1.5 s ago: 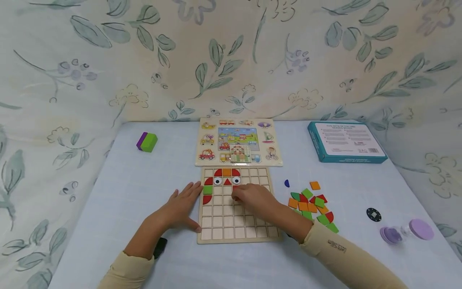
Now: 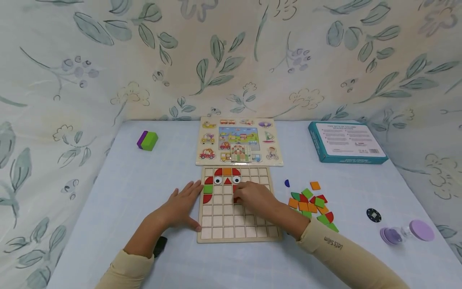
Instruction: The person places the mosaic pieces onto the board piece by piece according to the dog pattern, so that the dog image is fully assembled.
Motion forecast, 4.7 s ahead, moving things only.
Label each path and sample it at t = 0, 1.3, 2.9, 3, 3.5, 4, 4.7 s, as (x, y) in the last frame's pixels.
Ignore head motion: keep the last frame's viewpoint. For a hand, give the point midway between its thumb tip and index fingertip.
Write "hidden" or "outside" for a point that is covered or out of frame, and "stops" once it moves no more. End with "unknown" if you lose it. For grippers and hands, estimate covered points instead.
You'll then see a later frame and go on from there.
red quarter-circle tile: (303, 198) (303, 198) (303, 198) (303, 198) (304, 197) (223, 188) (219, 190)
right hand: (237, 203) (237, 193) unknown

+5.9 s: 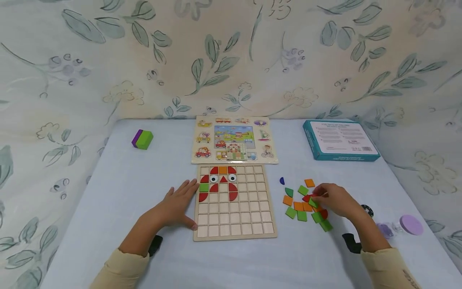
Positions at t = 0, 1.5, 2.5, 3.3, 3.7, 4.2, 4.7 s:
red quarter-circle tile: (316, 195) (215, 196) stops
orange square tile: (310, 183) (310, 183) hidden (229, 191) (224, 196) stops
right hand: (313, 199) (214, 199) (292, 177) (232, 191) (226, 195) (241, 193) (288, 203)

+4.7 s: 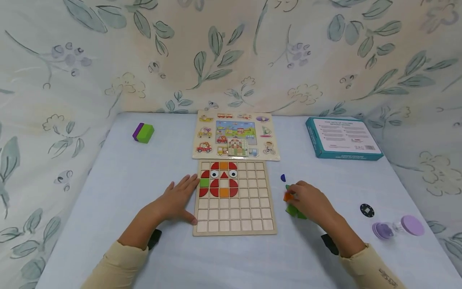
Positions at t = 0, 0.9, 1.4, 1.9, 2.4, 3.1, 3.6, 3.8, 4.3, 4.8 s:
green square tile: (292, 210) (226, 201) stops
green square tile: (305, 187) (305, 187) (305, 187) (291, 181) (223, 212) stops
green square tile: (302, 215) (302, 215) (302, 215) (302, 215) (302, 215) (301, 213) (238, 224) (224, 224) stops
right hand: (290, 200) (226, 201) (242, 195) (285, 185) (222, 217) (302, 217) (240, 227) (226, 229) unknown

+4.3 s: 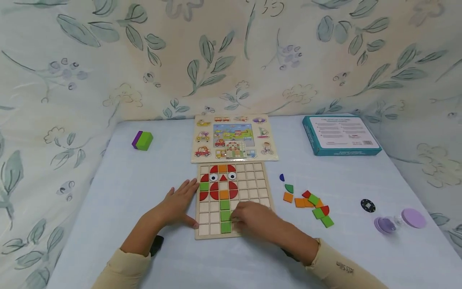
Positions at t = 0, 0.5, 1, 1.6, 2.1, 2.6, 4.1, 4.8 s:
orange square tile: (288, 197) (285, 196) (235, 205) stops
orange square tile: (300, 202) (300, 202) (300, 202) (291, 201) (283, 199) (235, 215) stops
orange square tile: (308, 202) (308, 202) (308, 202) (308, 202) (308, 202) (308, 202) (267, 197) (245, 204)

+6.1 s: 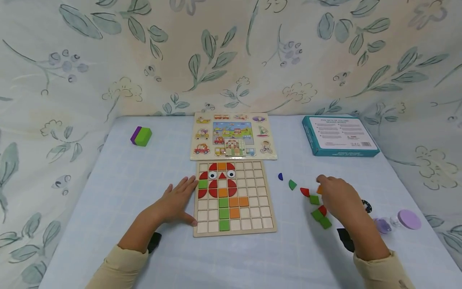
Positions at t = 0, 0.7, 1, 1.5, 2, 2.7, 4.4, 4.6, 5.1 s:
orange square tile: (320, 189) (245, 213) stops
dark green quarter-circle tile: (292, 185) (292, 185) (292, 185) (292, 185) (292, 185) (292, 185) (254, 202) stops
green square tile: (315, 200) (315, 200) (315, 200) (315, 200) (315, 200) (315, 200) (315, 200) (312, 197) (289, 201)
right hand: (316, 195) (245, 218) (245, 217) (244, 218) (245, 218) (296, 190) unknown

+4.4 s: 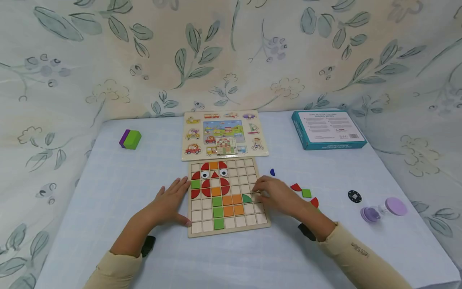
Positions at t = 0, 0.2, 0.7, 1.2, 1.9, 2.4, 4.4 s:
green square tile: (306, 193) (304, 191) (281, 195) (250, 209) stops
green square tile: (310, 208) (310, 208) (310, 208) (310, 208) (300, 209) (294, 210) (252, 221)

